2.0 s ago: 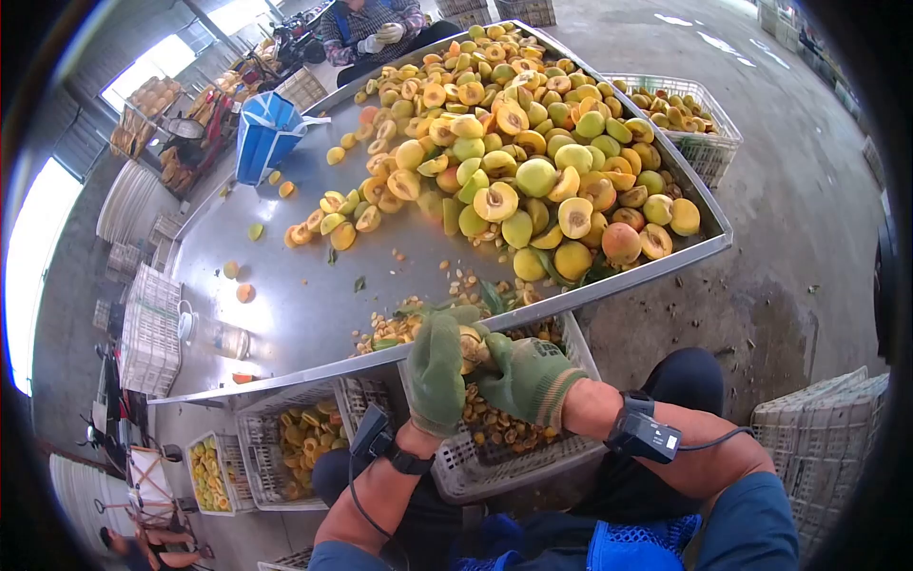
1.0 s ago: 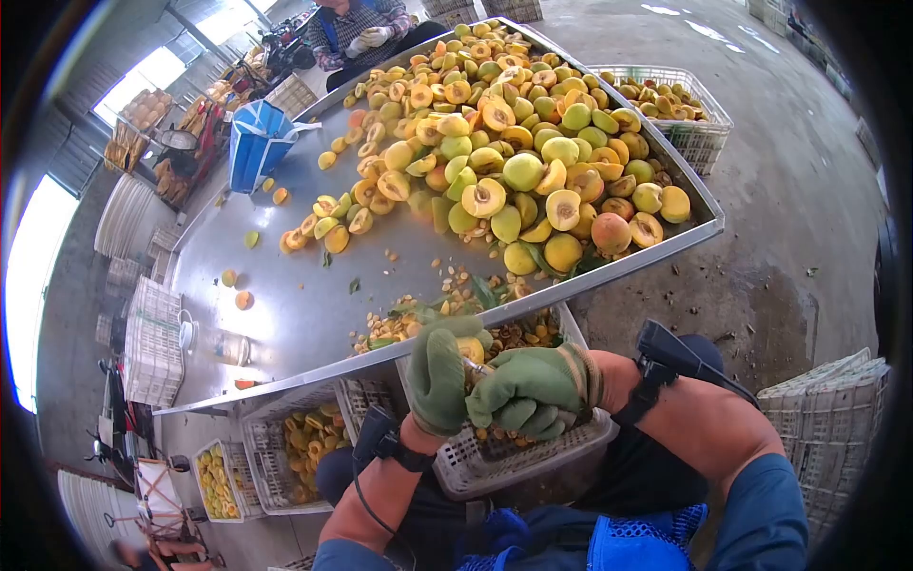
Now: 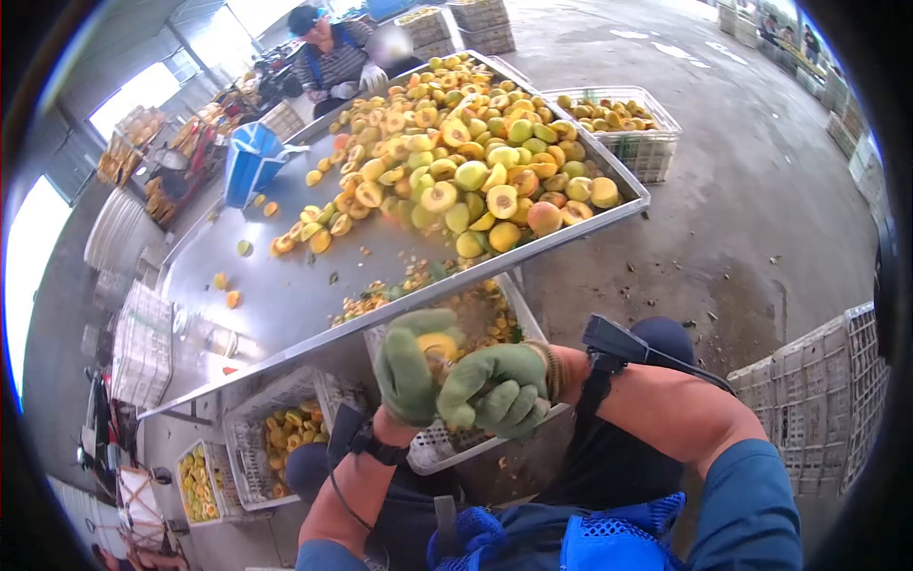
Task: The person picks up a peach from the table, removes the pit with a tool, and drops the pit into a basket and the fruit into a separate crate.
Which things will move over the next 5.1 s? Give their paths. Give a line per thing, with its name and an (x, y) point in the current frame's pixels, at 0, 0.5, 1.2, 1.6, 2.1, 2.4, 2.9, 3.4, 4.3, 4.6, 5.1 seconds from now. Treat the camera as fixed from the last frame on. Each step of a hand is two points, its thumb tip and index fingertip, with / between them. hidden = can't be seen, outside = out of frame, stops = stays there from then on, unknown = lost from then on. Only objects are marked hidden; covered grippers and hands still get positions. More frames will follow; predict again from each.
metal pitting tool with wooden handle: (444, 370) (466, 371) (493, 278) (470, 239) (420, 276) (418, 292) (427, 299) (428, 304) (425, 306) (422, 311) (411, 301)
yellow peach half: (437, 348) (355, 361) hidden hidden hidden hidden hidden hidden hidden hidden hidden
yellow peach half: (439, 197) (439, 197) (431, 220) (426, 234) (401, 282) (402, 290) (418, 289) (416, 288) (413, 283) (416, 282) (416, 275)
left hand: (394, 336)/(441, 320) (342, 343)/(357, 332) (454, 187)/(424, 171) (432, 224)/(426, 218) (373, 265)/(396, 258) (379, 275)/(396, 266) (395, 266)/(413, 265) (392, 267)/(408, 264) (409, 273)/(419, 270) (407, 273)/(415, 265) (395, 265)/(411, 250)
right hand: (452, 384)/(470, 414) (443, 390)/(472, 409) (484, 296)/(495, 297) (455, 243)/(459, 263) (402, 287)/(411, 298) (411, 304)/(426, 299) (423, 319)/(425, 311) (419, 324)/(417, 333) (419, 326)/(425, 336) (422, 331)/(428, 341) (425, 306)/(435, 324)

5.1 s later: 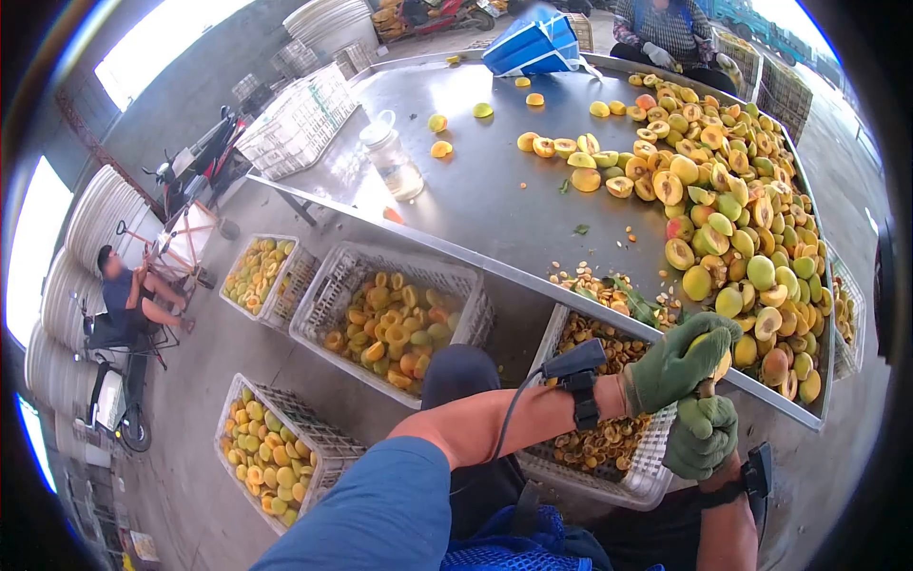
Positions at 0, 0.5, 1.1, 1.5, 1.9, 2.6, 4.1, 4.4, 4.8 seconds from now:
metal pitting tool with wooden handle: (706, 388) (699, 423) hidden hidden hidden hidden hidden hidden (657, 414)
yellow peach half: (712, 354) (656, 380) (409, 284) hidden hidden hidden hidden hidden hidden
left hand: (721, 340)/(732, 333) (657, 335)/(686, 343) (426, 254)/(424, 270) (401, 271)/(402, 272) (410, 295)/(408, 289) (437, 308)/(438, 295) (432, 380)/(439, 361) (439, 394)/(444, 392) (439, 319)/(436, 320)
right hand: (712, 404)/(709, 432) (718, 399)/(684, 471) (649, 438)/(634, 469) (629, 420)/(622, 454) (632, 418)/(629, 453) (632, 424)/(633, 457) (635, 459)/(636, 491) (636, 465)/(637, 487) (646, 430)/(636, 423)

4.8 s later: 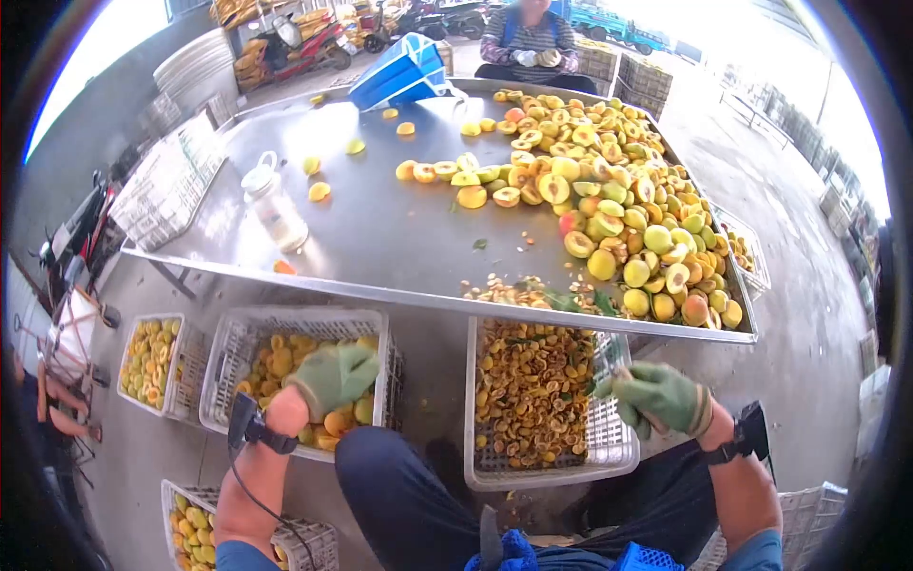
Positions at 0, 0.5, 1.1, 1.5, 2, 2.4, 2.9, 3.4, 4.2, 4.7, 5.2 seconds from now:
metal pitting tool with wooden handle: (625, 378) (664, 319) (654, 283) (618, 296) (630, 281) (613, 302) (615, 296) (623, 303) (637, 317) (651, 325) (669, 360)
yellow peach half: (579, 244) (579, 241) (608, 276) (582, 288) (593, 289) (597, 291) (597, 299) (600, 300) (615, 305) (616, 314) (637, 338)
left hand: (370, 364)/(366, 367) (591, 241)/(567, 226) (618, 262)/(616, 264) (590, 255)/(595, 263) (597, 262)/(605, 278) (598, 265)/(603, 262) (603, 264)/(607, 273) (608, 271)/(607, 273) (625, 282)/(624, 281) (633, 300)/(627, 282) (650, 318)/(638, 294)
right hand: (623, 395)/(608, 394) (663, 297)/(636, 319) (651, 275)/(637, 299) (610, 301)/(608, 309) (623, 288)/(629, 288) (611, 313)/(614, 311) (610, 318)/(610, 299) (604, 327)/(603, 317) (632, 339)/(625, 349) (650, 352)/(645, 366) (678, 381)/(670, 401)

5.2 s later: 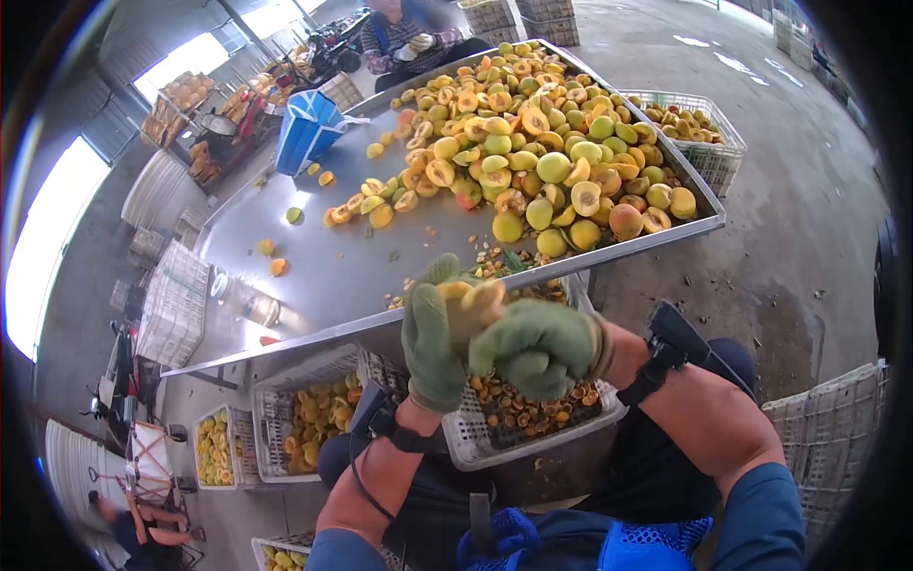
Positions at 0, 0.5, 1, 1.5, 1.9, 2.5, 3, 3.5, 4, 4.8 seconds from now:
metal pitting tool with wooden handle: (508, 315) (534, 352) (528, 319) (543, 240) (505, 256) (499, 268) (500, 276) (496, 280) (493, 285) (487, 288)
yellow peach half: (471, 304) (424, 333) hidden hidden hidden hidden hidden hidden hidden hidden
yellow peach half: (508, 227) (508, 227) (508, 227) (477, 225) (482, 259) (479, 274) (487, 281) (490, 278) (480, 285) (476, 284)
left hand: (430, 291)/(448, 263) (380, 310)/(425, 294) (438, 262)/(421, 257) (469, 228)/(481, 200) (460, 247)/(481, 231) (456, 246)/(484, 239) (467, 253)/(486, 247) (474, 258)/(490, 253) (461, 254)/(480, 253) (456, 247)/(480, 249)
right hand: (493, 343)/(487, 367) (510, 333)/(517, 391) (517, 347)/(537, 357) (526, 255)/(529, 273) (491, 269)/(494, 279) (495, 279)/(498, 266) (502, 293)/(511, 277) (505, 303)/(512, 289) (494, 307)/(503, 291) (492, 306)/(493, 287)

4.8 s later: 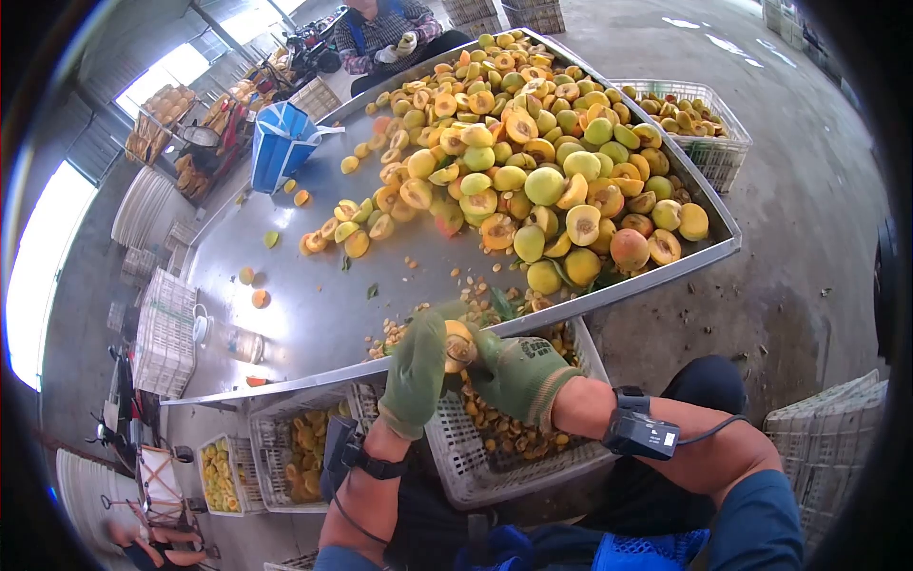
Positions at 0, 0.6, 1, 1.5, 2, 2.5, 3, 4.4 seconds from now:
metal pitting tool with wooden handle: (468, 351) (467, 349) (464, 357) (471, 347) (471, 352) (476, 355) (478, 362) (490, 363)
yellow peach half: (456, 345) (458, 348) (454, 347) (460, 342) (462, 340) (472, 339) (469, 344) (479, 343)
left hand: (425, 321)/(457, 309) (430, 318)/(454, 315) (423, 323)/(445, 316) (426, 319)/(449, 310) (437, 323)/(449, 313) (447, 314)/(462, 311) (447, 327)/(457, 319) (446, 326)/(476, 314)
right hand: (475, 373)/(475, 350) (475, 372)/(481, 352) (460, 383)/(463, 365) (474, 373)/(483, 348) (463, 378)/(476, 364) (477, 375)/(478, 369) (471, 389)/(472, 398) (482, 392)/(482, 391)

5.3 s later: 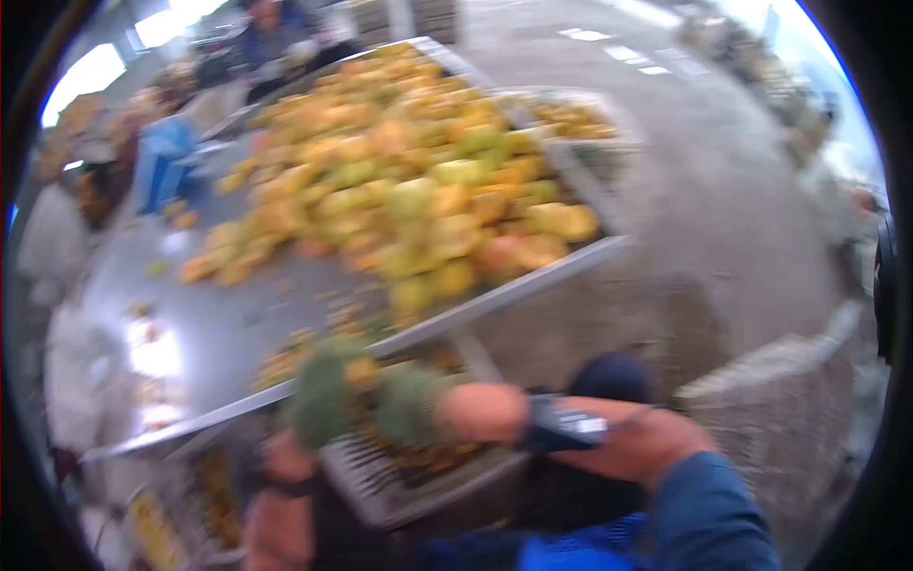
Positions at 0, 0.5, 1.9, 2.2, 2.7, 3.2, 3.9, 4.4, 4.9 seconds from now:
metal pitting tool with wooden handle: hidden hidden (365, 388) (362, 388) (357, 403) (381, 443) (392, 516) (387, 444) (344, 348)
yellow peach half: (361, 373) (372, 372) (356, 364) (352, 367) (351, 375) (298, 387) hidden hidden hidden
left hand: (335, 380)/(345, 359) (356, 373)/(360, 354) (327, 345)/(356, 338) (311, 359)/(346, 338) (319, 362)/(355, 346) (249, 369)/(297, 350) (189, 403)/(192, 401) (273, 246)/(260, 239) (297, 332)/(323, 312)
right hand: (369, 410)/(368, 411) (385, 408)/(382, 404) (361, 416)/(367, 421) (363, 427)/(368, 442) (363, 441)/(368, 457) (355, 416)/(375, 480) (385, 553)/(410, 542) (374, 467)/(393, 459) (328, 367)/(333, 358)

